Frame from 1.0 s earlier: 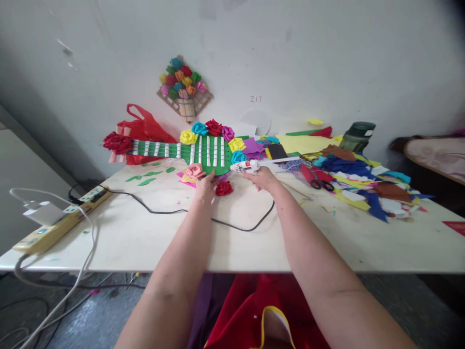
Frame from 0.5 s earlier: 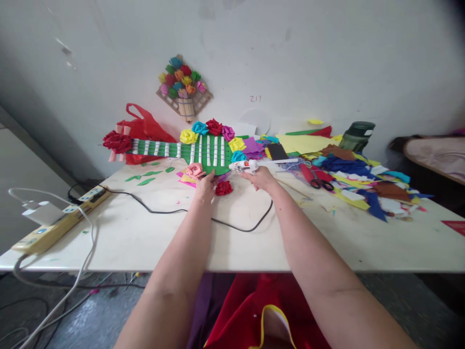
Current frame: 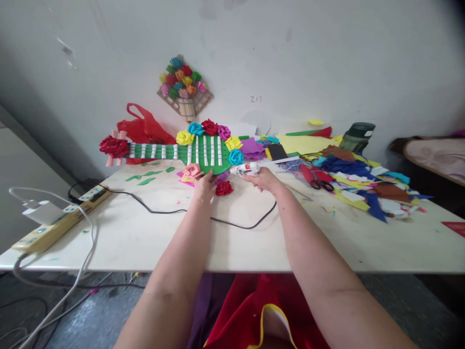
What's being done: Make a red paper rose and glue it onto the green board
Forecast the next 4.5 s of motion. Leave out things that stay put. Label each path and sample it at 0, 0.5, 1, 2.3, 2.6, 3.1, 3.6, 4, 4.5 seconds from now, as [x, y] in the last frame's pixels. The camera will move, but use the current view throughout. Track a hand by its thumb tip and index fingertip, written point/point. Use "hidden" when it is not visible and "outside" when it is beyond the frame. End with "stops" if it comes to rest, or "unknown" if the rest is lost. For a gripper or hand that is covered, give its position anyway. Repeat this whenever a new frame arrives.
red paper rose: [224, 188] [224, 188] [224, 188] [225, 189] [226, 181] [228, 171] stops
right hand: [242, 178]/[245, 179] [252, 179]/[254, 175] [256, 180]/[256, 174] [229, 188]/[225, 186] [229, 181]/[225, 176] [231, 172]/[234, 166] [233, 170]/[235, 164] [232, 170]/[235, 167] [228, 172]/[233, 167]

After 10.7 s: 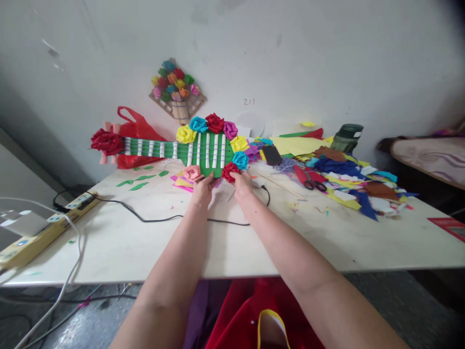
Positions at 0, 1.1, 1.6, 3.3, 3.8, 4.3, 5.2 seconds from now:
green guitar-shaped board with paper roses: [197, 151] [197, 153] [196, 153] [188, 157] stops
red paper rose: [231, 173] [230, 173] [230, 173] [223, 166] stops
right hand: [230, 172]/[233, 169] [229, 173]/[229, 171] [229, 172]/[229, 170] [216, 179]/[215, 183] [209, 186]/[212, 190] [218, 179]/[220, 178] [239, 164]/[238, 166]

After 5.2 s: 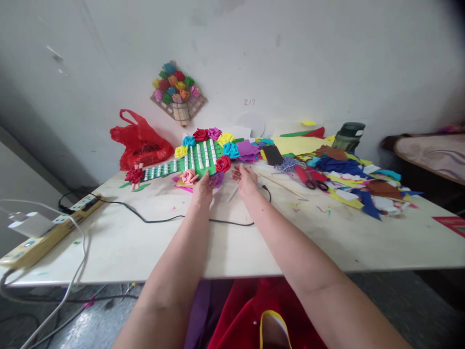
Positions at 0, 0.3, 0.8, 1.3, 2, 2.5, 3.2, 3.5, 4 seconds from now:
green guitar-shaped board with paper roses: [191, 161] [191, 161] [190, 161] [193, 159] [207, 153] [213, 150] [208, 163] [208, 161] [198, 159]
red paper rose: [223, 164] [222, 164] [221, 163] [227, 164] [242, 168] [251, 161] [245, 158] [246, 157] [233, 149]
left hand: [209, 171]/[203, 171] [208, 171]/[202, 172] [209, 171]/[202, 172] [212, 168]/[209, 176] [225, 171]/[219, 173] [219, 179]/[222, 171] [206, 169]/[208, 170] [205, 171]/[207, 170] [197, 170]/[200, 170]
right hand: [240, 164]/[239, 167] [256, 160]/[252, 162] [250, 160]/[248, 165] [211, 176]/[213, 179] [223, 167]/[222, 173] [231, 162]/[233, 171] [227, 168]/[232, 176] [228, 166]/[231, 175] [238, 163]/[239, 173]

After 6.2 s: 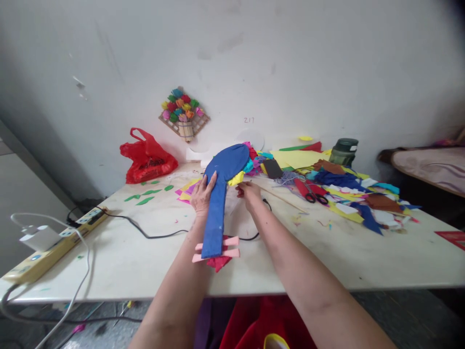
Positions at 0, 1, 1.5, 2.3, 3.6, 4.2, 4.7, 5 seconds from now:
left hand: [215, 189]/[213, 178] [210, 187]/[216, 175] [219, 187]/[225, 177] stops
right hand: [236, 181]/[239, 184] [265, 163]/[259, 162] [233, 169]/[231, 170] [238, 170]/[230, 173] [234, 167]/[232, 169] stops

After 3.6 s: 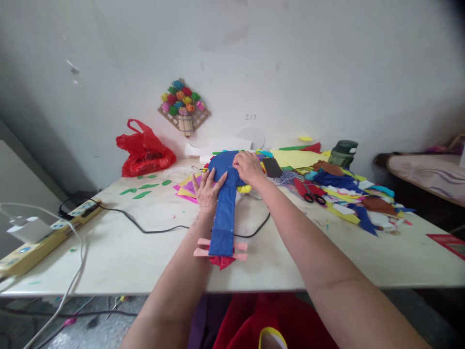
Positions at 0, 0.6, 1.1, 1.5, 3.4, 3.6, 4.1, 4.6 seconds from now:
green guitar-shaped board with paper roses: [226, 176] [226, 177] [226, 177] [227, 177] [202, 169] [202, 165] [201, 167] [193, 173]
red paper rose: hidden hidden hidden hidden [216, 167] [224, 166] [233, 164] [225, 172]
left hand: [219, 183]/[226, 174] [220, 184]/[227, 174] [218, 183]/[227, 174] [221, 184]/[228, 175] [202, 175]/[200, 170] [201, 174]/[200, 175] [201, 174]/[200, 179] [195, 178]/[198, 180]
right hand: [235, 164]/[232, 166] [234, 164]/[231, 167] [236, 164]/[234, 166] [234, 165]/[232, 167] [238, 181]/[239, 184] [238, 182]/[239, 185] [238, 185]/[241, 187] [242, 183]/[243, 188]

